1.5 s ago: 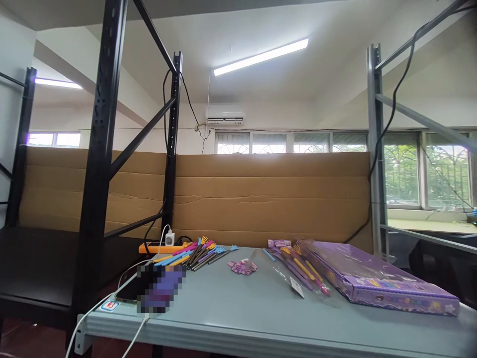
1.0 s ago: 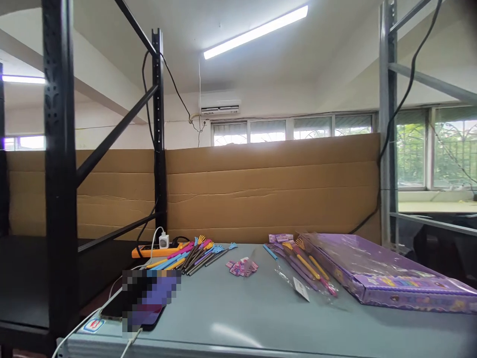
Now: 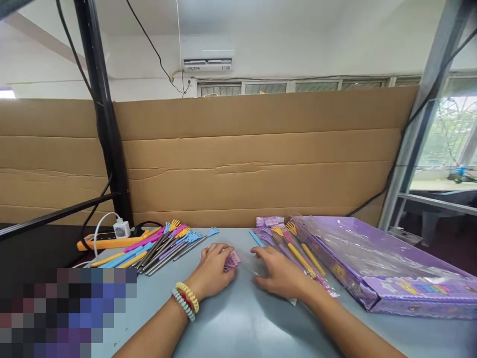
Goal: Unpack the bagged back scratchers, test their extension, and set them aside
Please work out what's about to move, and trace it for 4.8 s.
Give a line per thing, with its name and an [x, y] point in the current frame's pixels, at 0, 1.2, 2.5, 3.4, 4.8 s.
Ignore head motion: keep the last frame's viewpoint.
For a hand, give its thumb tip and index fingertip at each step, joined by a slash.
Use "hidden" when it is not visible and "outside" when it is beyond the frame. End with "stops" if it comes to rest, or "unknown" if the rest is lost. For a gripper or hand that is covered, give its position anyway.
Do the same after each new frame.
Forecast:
empty clear plastic bag: [257, 271] [255, 286] [249, 261] [248, 252] [265, 246]
small purple and white label card: [291, 299] [266, 310] [247, 263] [247, 250] [265, 240]
left hand: [234, 270]/[237, 252] [236, 267]/[242, 269] [238, 256]/[238, 260] [238, 256]/[241, 262] [225, 251]/[232, 253]
right hand: [258, 280]/[250, 251] [254, 312]/[248, 278] [259, 262]/[257, 266] [258, 254]/[250, 248] [270, 242]/[269, 245]

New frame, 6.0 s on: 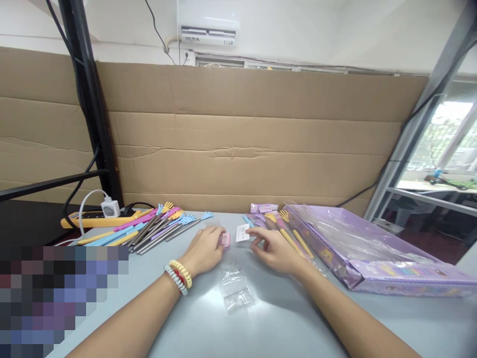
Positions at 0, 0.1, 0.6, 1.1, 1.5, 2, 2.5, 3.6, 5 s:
empty clear plastic bag: [236, 281] [235, 282] [233, 280] [232, 265] [249, 224] [240, 235] [239, 242] [245, 233] [233, 271]
small purple and white label card: [243, 233] [240, 235] [218, 224] [213, 220] [218, 228] [219, 231] [221, 232] hidden [218, 234]
left hand: [219, 245]/[228, 236] [222, 245]/[229, 231] [213, 229]/[221, 223] [210, 223]/[216, 215] [212, 230]/[220, 223] [220, 238]/[223, 219] [215, 230]/[226, 223] [213, 229]/[212, 239] [241, 257]/[240, 266]
right hand: [256, 248]/[245, 235] [256, 251]/[243, 237] [246, 282]/[233, 247] [241, 272]/[239, 268] [257, 228]/[256, 227] [247, 244]/[246, 243] [251, 247]/[242, 247] [270, 221]/[252, 228] [268, 215]/[271, 222]

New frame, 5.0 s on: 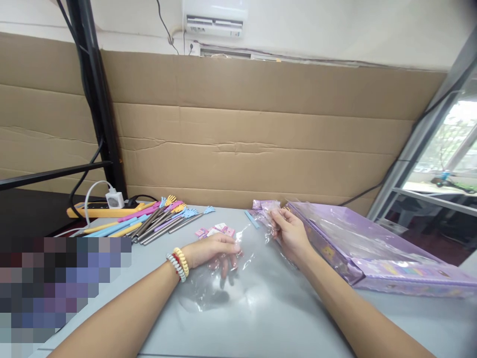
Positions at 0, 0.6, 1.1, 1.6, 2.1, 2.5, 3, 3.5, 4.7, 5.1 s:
empty clear plastic bag: [235, 264] [234, 283] [238, 293] [239, 295] [237, 295] [242, 295] [259, 282] [270, 204] [325, 227] [338, 221]
left hand: [243, 250]/[241, 259] [246, 251]/[240, 257] [244, 241]/[239, 253] [247, 251]/[234, 262] [245, 249]/[233, 260] [245, 249]/[234, 257] [220, 214]/[220, 222] [223, 212]/[219, 211] [230, 231]/[231, 225] [230, 231]/[231, 227]
right hand: [271, 210]/[273, 218] [248, 247]/[248, 241] [245, 252]/[244, 253] [245, 251]/[244, 249] [243, 256]/[243, 253] [245, 255]/[243, 253] [244, 251]/[240, 231] [267, 217]/[266, 209] [314, 205]/[345, 201] [323, 203]/[371, 205]

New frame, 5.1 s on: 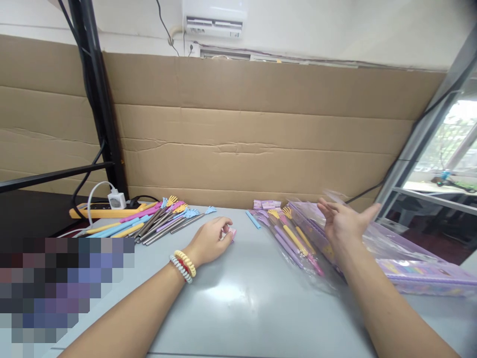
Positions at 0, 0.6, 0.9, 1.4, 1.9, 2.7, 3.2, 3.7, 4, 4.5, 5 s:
empty clear plastic bag: [339, 221] [337, 224] [328, 254] hidden hidden hidden hidden hidden hidden hidden hidden
left hand: [232, 231]/[233, 227] [230, 232]/[231, 229] [231, 234]/[231, 232] [234, 251]/[232, 234] [233, 248]/[237, 245] [232, 247]/[232, 234] stops
right hand: [323, 203]/[372, 204] [316, 203]/[361, 198] [298, 207]/[322, 188] [261, 242]/[255, 238] [259, 249]/[254, 244] [262, 240]/[256, 235] [279, 237]/[276, 234] [278, 232]/[280, 223] [281, 234]/[280, 225] [280, 234]/[284, 223] [280, 234]/[284, 223]

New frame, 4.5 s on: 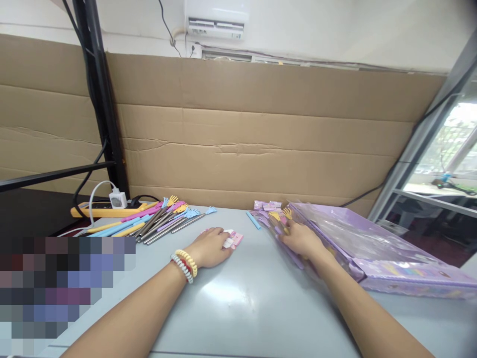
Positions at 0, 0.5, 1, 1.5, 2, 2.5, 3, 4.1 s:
bagged yellow back scratcher: [291, 238] [290, 238] [289, 238] [288, 238] [288, 238] [289, 228] [258, 227] [254, 233]
left hand: [233, 247]/[233, 237] [233, 247]/[233, 237] [234, 247]/[232, 239] [234, 248]/[233, 239] [233, 248]/[233, 239] [234, 247]/[232, 240] [234, 247]/[232, 238] [225, 229]/[223, 225]
right hand: [280, 235]/[285, 224] [280, 235]/[284, 224] [279, 234]/[284, 227] [281, 233]/[284, 229] [281, 233]/[284, 229] [287, 226]/[284, 223] [270, 230]/[269, 235] [269, 235]/[268, 238]

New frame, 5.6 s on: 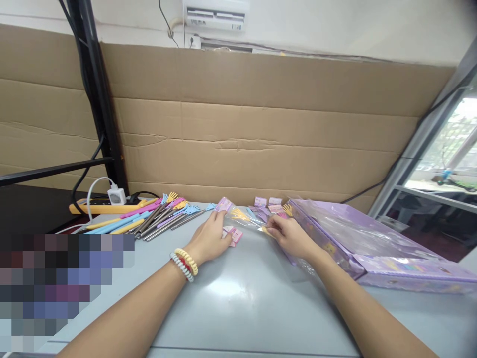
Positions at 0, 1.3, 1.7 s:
bagged yellow back scratcher: [258, 226] [256, 230] [251, 238]
left hand: [229, 232]/[227, 212] [221, 229]/[221, 209] [232, 240]/[235, 233]
right hand: [271, 229]/[271, 232] [263, 235]/[265, 234] [256, 243]/[254, 242]

